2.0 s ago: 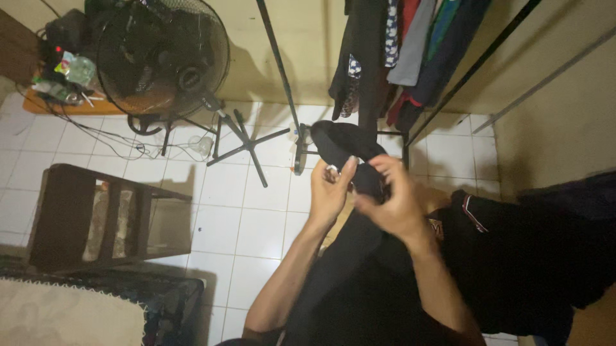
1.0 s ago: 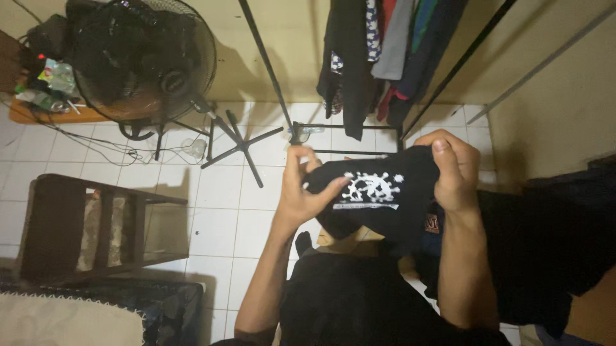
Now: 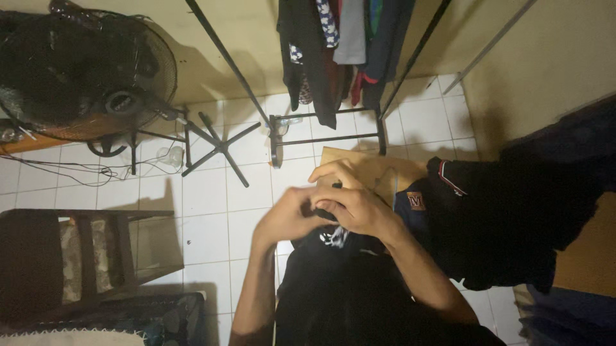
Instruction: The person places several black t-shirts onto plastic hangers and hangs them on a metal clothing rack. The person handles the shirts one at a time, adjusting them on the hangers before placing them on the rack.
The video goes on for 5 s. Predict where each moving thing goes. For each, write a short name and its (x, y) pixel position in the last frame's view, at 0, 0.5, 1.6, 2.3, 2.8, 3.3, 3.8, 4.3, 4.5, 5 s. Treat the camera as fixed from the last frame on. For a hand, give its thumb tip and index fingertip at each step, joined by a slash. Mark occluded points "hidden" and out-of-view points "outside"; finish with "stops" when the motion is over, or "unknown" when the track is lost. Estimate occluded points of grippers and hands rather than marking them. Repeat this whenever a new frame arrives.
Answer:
black t-shirt with white and red print: (337, 235) (325, 190) (281, 167) (274, 161) (295, 146) (329, 159) (329, 173) (316, 180) (315, 178) (315, 187)
blue plastic hanger: hidden (394, 191) (396, 196) (382, 172) (406, 170) (419, 157) (402, 159) (395, 168) (397, 166) (386, 170)
left hand: (329, 221)/(333, 188) (298, 152)/(292, 144) (274, 145)/(266, 135) (268, 153)/(274, 139) (290, 125)/(297, 108) (323, 131)/(331, 99) (319, 140)/(325, 114) (301, 148)/(308, 133) (298, 148)/(304, 135) (311, 159)/(315, 143)
right hand: (314, 207)/(314, 204) (390, 192)/(393, 202) (384, 202)/(391, 198) (394, 195)/(392, 190) (438, 178)/(430, 177) (450, 160)/(447, 166) (419, 155)/(415, 161) (419, 165)/(413, 173) (422, 165)/(419, 176) (408, 168)/(409, 180)

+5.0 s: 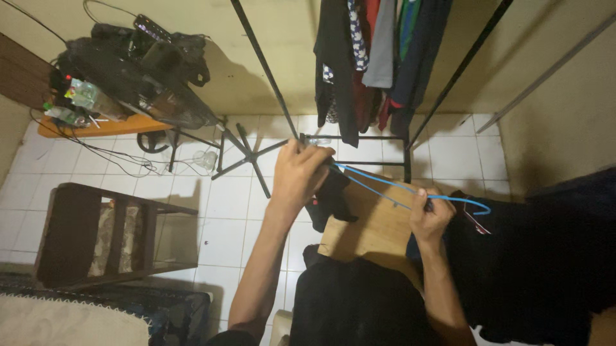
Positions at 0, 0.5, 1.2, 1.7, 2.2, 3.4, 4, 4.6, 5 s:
black t-shirt with white and red print: (327, 192) (329, 192) (335, 188) (337, 191) (334, 176) (333, 188) (331, 163) (362, 202) (328, 189)
blue plastic hanger: (399, 188) (405, 196) (405, 184) (394, 193) (392, 184) (375, 198) (391, 193) (405, 179) (358, 148)
left hand: (327, 167)/(332, 152) (329, 161)/(335, 146) (325, 148)/(336, 132) (327, 156)/(344, 145) (306, 136)/(303, 124) (307, 135)/(302, 128) (374, 181)/(383, 170) (380, 181)/(379, 170) (338, 147)/(340, 134)
right hand: (421, 188)/(421, 201) (425, 195)/(423, 203) (430, 184)/(426, 193) (408, 191)/(408, 197) (414, 185)/(409, 187) (389, 199)/(394, 206) (381, 194)/(381, 198) (405, 188)/(402, 178) (405, 170)/(407, 157)

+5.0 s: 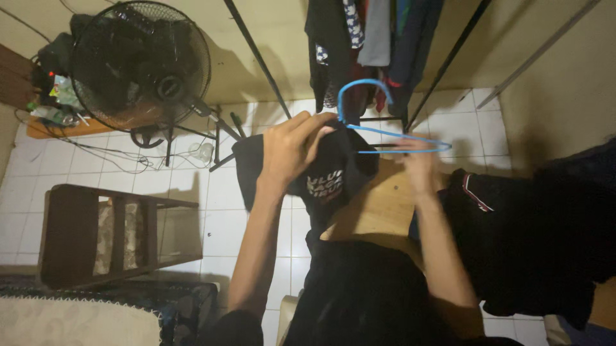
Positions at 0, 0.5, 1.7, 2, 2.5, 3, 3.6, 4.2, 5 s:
black t-shirt with white and red print: (322, 173) (313, 171) (341, 172) (353, 169) (356, 164) (359, 160) (361, 165) (346, 156) (347, 139)
blue plastic hanger: (351, 130) (308, 120) (319, 113) (322, 119) (336, 130) (359, 100) (373, 113) (359, 102) (355, 64)
left hand: (331, 129)/(332, 116) (282, 122)/(286, 112) (272, 126)/(273, 123) (319, 128)/(314, 121) (330, 137)/(324, 134) (285, 122)/(286, 114) (300, 136)/(300, 129) (289, 133)/(287, 127) (270, 131)/(257, 128)
right hand: (401, 152)/(403, 138) (412, 144)/(411, 134) (418, 130)/(418, 126) (427, 127)/(428, 128) (394, 122)/(395, 107) (451, 121)/(451, 114) (462, 116)/(455, 110) (454, 115)/(455, 112) (450, 53)/(453, 58)

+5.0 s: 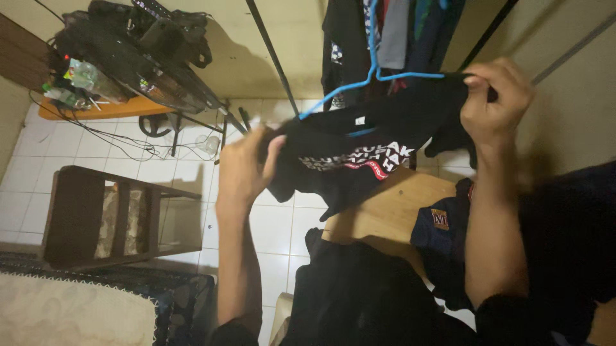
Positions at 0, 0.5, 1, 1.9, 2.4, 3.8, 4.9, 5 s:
black t-shirt with white and red print: (358, 149) (319, 124) (243, 143) outside outside outside outside outside
blue plastic hanger: (372, 75) (276, 56) (222, 79) outside outside outside stops
navy garment with white floral pattern: (375, 34) (375, 34) (375, 34) (375, 34) (375, 34) outside outside outside
left hand: (282, 135)/(270, 132) (225, 145)/(230, 147) (199, 167)/(197, 165) (299, 55)/(265, 10) (324, 75)/(313, 63) (327, 15)/(317, 7) (345, 26)/outside (336, 23)/outside
right hand: (469, 71)/(471, 77) (414, 73)/(424, 46) (325, 119)/(322, 106) outside outside outside outside outside

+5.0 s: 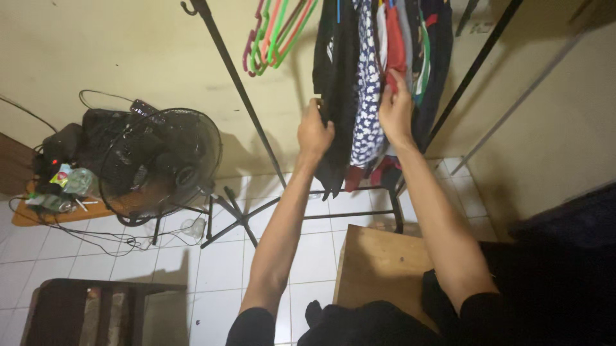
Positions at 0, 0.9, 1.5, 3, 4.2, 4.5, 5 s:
black t-shirt with white and red print: (335, 82) (328, 81) (324, 142) stops
black polo shirt with red and white trim: (529, 288) (529, 288) (529, 288) (537, 299) (409, 259) (381, 240) (339, 236)
navy garment with white floral pattern: (367, 96) (365, 101) (352, 127) stops
red shirt: (395, 53) (410, 71) (372, 164) stops
left hand: (331, 120)/(320, 99) (326, 133)/(317, 121) (358, 207)/(358, 204) (421, 269)/(424, 265) (313, 247)/(297, 236) (302, 210)/(282, 199) (301, 218)/(294, 215)
right hand: (383, 89)/(388, 70) (408, 103)/(404, 105) (367, 194)/(367, 194) (414, 320)/(415, 305) (470, 263)/(455, 247) (465, 226)/(461, 218) (385, 206)/(401, 202)

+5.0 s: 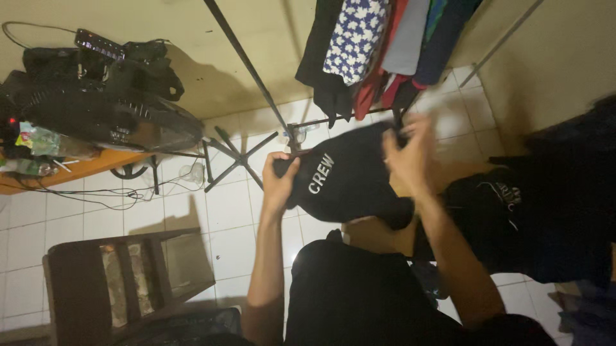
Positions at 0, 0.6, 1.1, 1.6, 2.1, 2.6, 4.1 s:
black polo shirt with red and white trim: (346, 178) (336, 180) (328, 154) (322, 185) (341, 182) (350, 175) (378, 200)
left hand: (298, 161)/(289, 159) (325, 187)/(297, 148) (287, 136)/(285, 156) (308, 159)/(319, 157) (345, 171)/(344, 165) (362, 173)/(350, 154) (389, 201)/(384, 197)
right hand: (390, 136)/(409, 129) (357, 153)/(346, 149) (389, 94)/(381, 99) (351, 168)/(359, 179) (361, 186)/(363, 178) (372, 182)/(372, 177) (387, 196)/(391, 192)

